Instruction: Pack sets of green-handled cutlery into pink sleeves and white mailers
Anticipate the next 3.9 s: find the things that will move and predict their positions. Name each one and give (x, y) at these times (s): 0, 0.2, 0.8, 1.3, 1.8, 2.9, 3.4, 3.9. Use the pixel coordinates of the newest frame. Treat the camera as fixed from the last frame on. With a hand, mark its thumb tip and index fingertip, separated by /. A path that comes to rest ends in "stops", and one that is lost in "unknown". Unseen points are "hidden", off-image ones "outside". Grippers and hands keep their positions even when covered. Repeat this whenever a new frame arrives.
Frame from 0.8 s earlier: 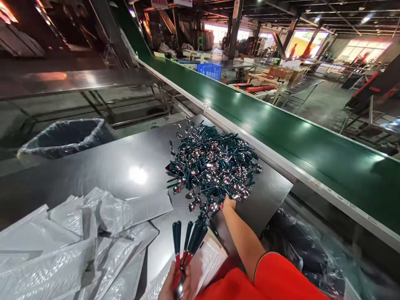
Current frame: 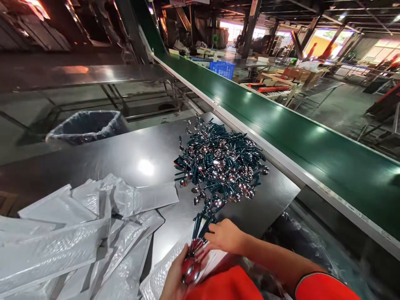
bundle of green-handled spoons: (197, 246) (198, 247) (185, 240) (172, 235) (187, 229) (208, 241) (203, 246) (191, 238)
left hand: (192, 244)/(198, 246) (194, 245)/(202, 250) (180, 241)/(187, 239) (165, 241)/(174, 239) (178, 232)/(187, 233) (202, 236)/(208, 248) unknown
right hand: (204, 251)/(210, 240) (199, 245)/(207, 236) (210, 183)/(206, 182) (215, 191)/(208, 188) (210, 213)/(204, 212) (208, 227)/(202, 212) (204, 226)/(201, 220) (205, 228)/(203, 209)

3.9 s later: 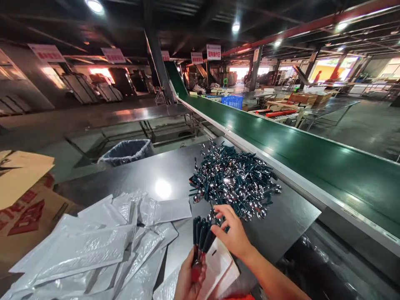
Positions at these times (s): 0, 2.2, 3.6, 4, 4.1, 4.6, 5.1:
bundle of green-handled spoons: (201, 247) (205, 252) (221, 251) (232, 255) (229, 265) (238, 246) (231, 230)
left hand: (197, 247)/(201, 255) (198, 256)/(201, 257) unknown
right hand: (211, 228)/(210, 213) (212, 238)/(204, 228) (220, 235)/(216, 240) (237, 231)/(236, 238) (238, 234)/(237, 241) (249, 228)/(249, 232) (246, 219)/(247, 223)

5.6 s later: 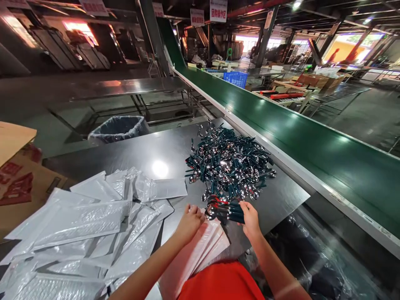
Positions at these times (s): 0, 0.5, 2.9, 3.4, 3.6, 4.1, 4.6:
white bubble mailer: (188, 252) (185, 247) hidden (223, 229) (221, 229) (215, 229) (214, 223)
right hand: (239, 200)/(240, 205) (243, 194)/(242, 198) (222, 231)/(226, 228) (266, 205)/(259, 209) unknown

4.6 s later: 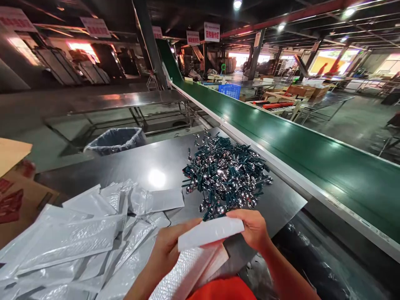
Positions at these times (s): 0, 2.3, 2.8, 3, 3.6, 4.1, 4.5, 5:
white bubble mailer: (209, 233) hidden hidden hidden (116, 275) stops
bundle of green-handled spoons: hidden hidden hidden (226, 162) (211, 215) (202, 233) (213, 244) (209, 247)
right hand: (232, 219)/(222, 220) (213, 180)/(209, 171) (212, 177)/(213, 174) (219, 160)/(221, 160) (213, 201)/(209, 190) (205, 220)/(208, 215) (223, 233)/(219, 221) (226, 233)/(218, 210)

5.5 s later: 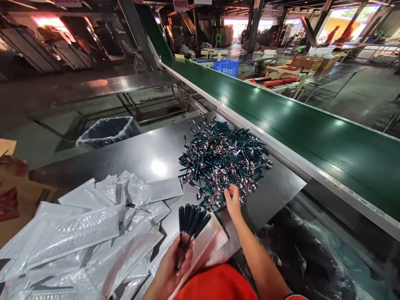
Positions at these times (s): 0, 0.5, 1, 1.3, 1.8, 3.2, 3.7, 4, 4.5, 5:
bundle of green-handled spoons: (188, 232) (174, 231) (180, 207) (185, 210) (199, 224) (195, 236) (196, 235) (200, 238) (203, 241) (208, 249)
left hand: (186, 232)/(189, 245) (169, 234)/(174, 243) (169, 215)/(178, 221) (173, 215)/(181, 218) (188, 225)/(197, 229) unknown
right hand: (221, 196)/(225, 189) (243, 188)/(240, 185) (225, 208)/(221, 208) (221, 208)/(219, 214) (218, 200)/(218, 201) (214, 222)/(207, 210) (213, 221)/(207, 206) (211, 223)/(210, 220) (211, 224)/(209, 211) (218, 228)/(218, 230)

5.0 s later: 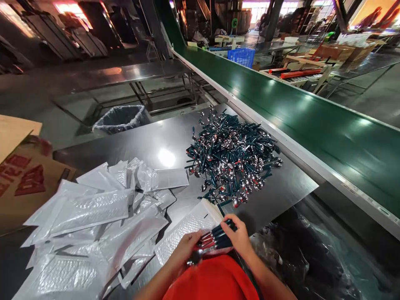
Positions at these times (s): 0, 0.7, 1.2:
bundle of green-handled spoons: (211, 241) (223, 214) (221, 221)
white bubble mailer: (184, 233) (188, 243) (184, 246)
left hand: (200, 224)/(209, 240) (201, 225)/(203, 226) (204, 224)/(209, 227)
right hand: (222, 222)/(222, 224) (237, 205)/(238, 208) (229, 216)/(224, 215)

